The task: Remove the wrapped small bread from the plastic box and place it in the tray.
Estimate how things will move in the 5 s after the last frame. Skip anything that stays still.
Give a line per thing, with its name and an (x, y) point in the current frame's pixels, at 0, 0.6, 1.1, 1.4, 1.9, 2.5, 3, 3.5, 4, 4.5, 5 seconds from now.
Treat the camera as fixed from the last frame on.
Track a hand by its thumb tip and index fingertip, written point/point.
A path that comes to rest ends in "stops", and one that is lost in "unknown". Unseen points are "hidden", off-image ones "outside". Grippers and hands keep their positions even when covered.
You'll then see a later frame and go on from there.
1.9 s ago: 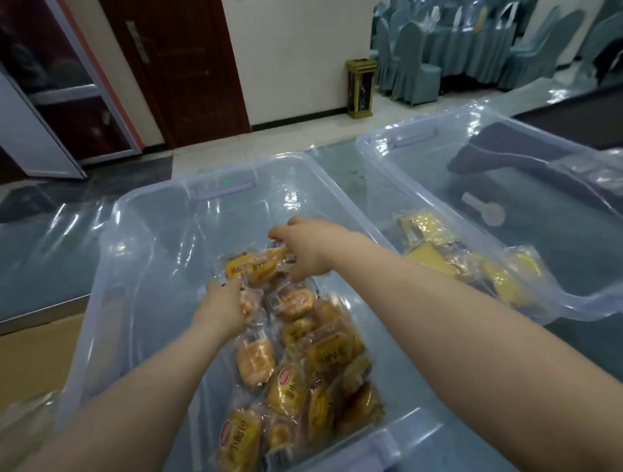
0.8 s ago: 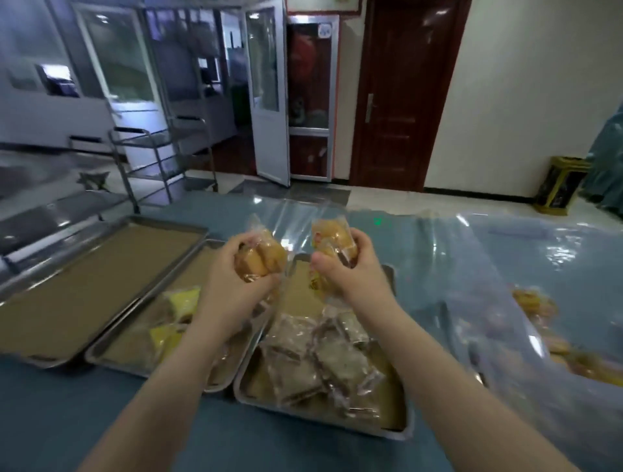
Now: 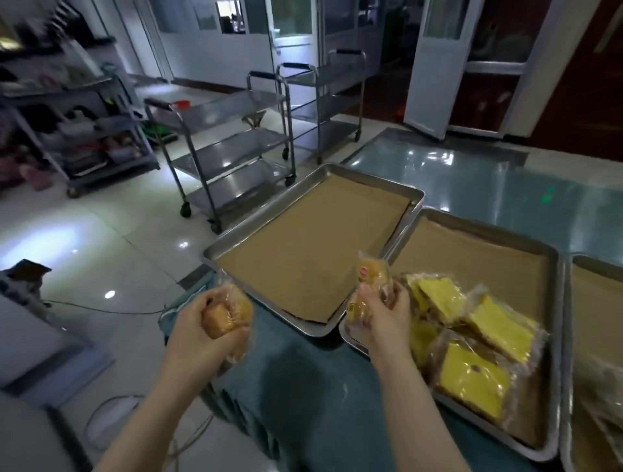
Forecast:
bunch of wrapped small breads: (227, 313) (270, 257) (271, 263) stops
bunch of wrapped small breads: (372, 287) (298, 286) (310, 302) stops
left hand: (249, 329)/(228, 290) (275, 273)/(273, 241) (311, 269)/(324, 231) (396, 291)/(425, 246) outside unknown
right hand: (358, 283)/(379, 276) (288, 292)/(314, 269) (339, 279)/(367, 262) (444, 320)/(484, 298) outside unknown

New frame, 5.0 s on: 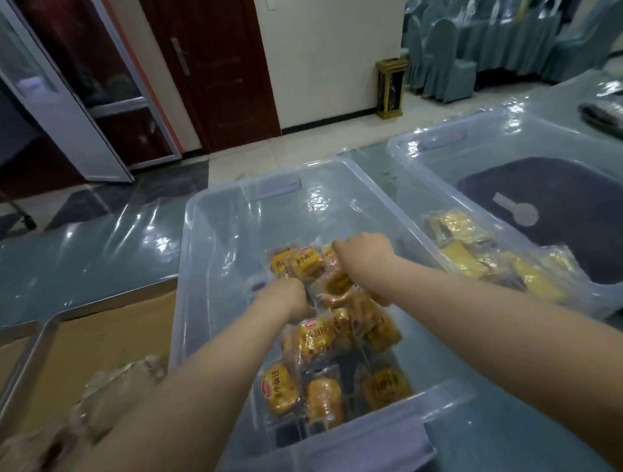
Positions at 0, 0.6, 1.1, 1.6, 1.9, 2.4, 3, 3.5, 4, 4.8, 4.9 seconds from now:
bunch of wrapped small breads: hidden hidden (299, 315) (292, 261) (268, 232) (204, 210) hidden hidden outside outside outside
bunch of wrapped small breads: (343, 287) (344, 313) (342, 310) (325, 263) (313, 241) (282, 232) outside outside outside outside outside
left hand: (315, 310)/(300, 307) (316, 357)/(301, 306) (292, 318)/(287, 293) (271, 257)/(267, 242) (261, 240)/(252, 207) (204, 221)/(174, 183) unknown
right hand: (359, 254)/(345, 250) (343, 312)/(329, 281) (353, 293)/(338, 284) (339, 262)/(333, 251) (326, 241)/(317, 229) (293, 233)/(277, 213) outside outside outside outside outside

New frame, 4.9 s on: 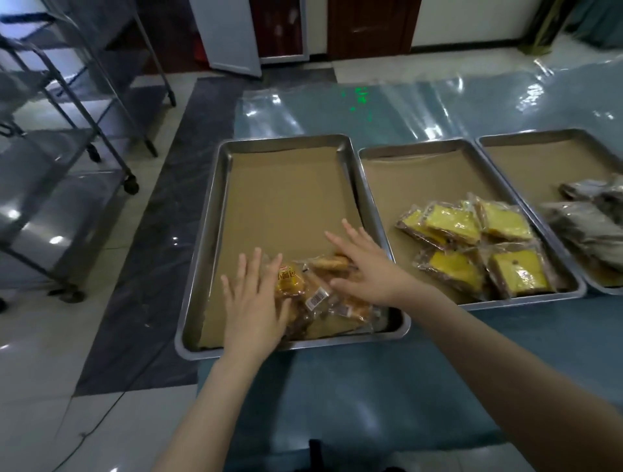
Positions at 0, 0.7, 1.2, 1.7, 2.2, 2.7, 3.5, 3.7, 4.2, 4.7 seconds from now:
left hand: (288, 296)/(275, 249) (506, 252)/(522, 218) outside outside outside outside outside outside outside outside
right hand: (328, 281)/(326, 228) (567, 260)/(556, 226) outside outside outside outside outside outside outside outside

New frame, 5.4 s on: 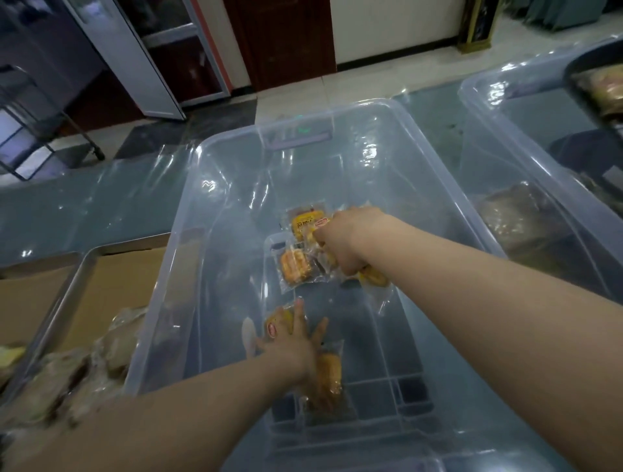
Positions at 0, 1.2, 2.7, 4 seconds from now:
bunch of wrapped small breads: (307, 350) (246, 221) outside outside
bunch of wrapped small breads: (358, 268) (296, 228) outside outside
left hand: (322, 396)/(325, 315) (259, 228)/(227, 195) outside outside
right hand: (351, 264)/(329, 245) (301, 219)/(285, 189) outside outside

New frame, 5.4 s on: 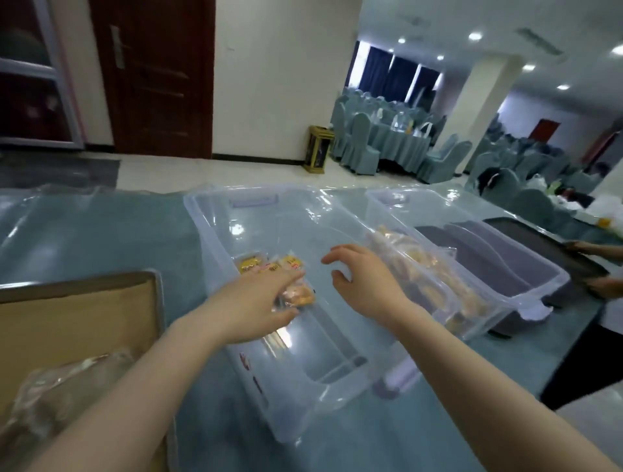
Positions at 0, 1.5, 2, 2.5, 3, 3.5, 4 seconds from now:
bunch of wrapped small breads: (252, 266) (252, 266) (252, 266) (272, 273) (279, 267) (269, 274) (268, 244)
bunch of wrapped small breads: (292, 278) (301, 308) (316, 283) (321, 301) (321, 299) (321, 294) (312, 258)
left hand: (302, 300)/(311, 262) (279, 291)/(277, 259) (256, 295)/(257, 279) (274, 300)/(266, 270) (274, 279)/(277, 254) (271, 291)/(267, 274) (272, 255)/(260, 239)
right hand: (336, 271)/(321, 260) (300, 325)/(281, 303) (318, 284)/(302, 270) (320, 300)/(306, 287) (319, 294)/(305, 281) (317, 288)/(302, 275) (314, 254)/(301, 239)

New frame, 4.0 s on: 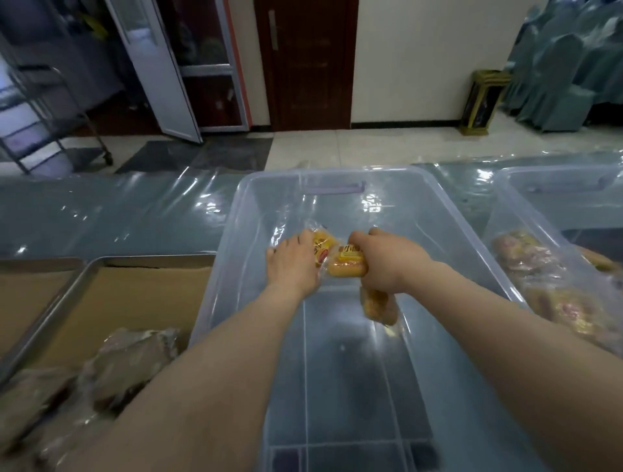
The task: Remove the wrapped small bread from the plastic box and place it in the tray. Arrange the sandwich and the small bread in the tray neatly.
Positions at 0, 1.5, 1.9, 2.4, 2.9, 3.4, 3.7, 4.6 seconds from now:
bunch of wrapped small breads: (319, 246) outside outside outside outside outside stops
bunch of wrapped small breads: (362, 277) outside outside outside outside outside stops
wrapped yellow sandwich: hidden outside outside outside outside outside outside (27, 290)
right hand: (363, 273)/(350, 248) outside outside outside outside outside outside (6, 315)/(19, 284)

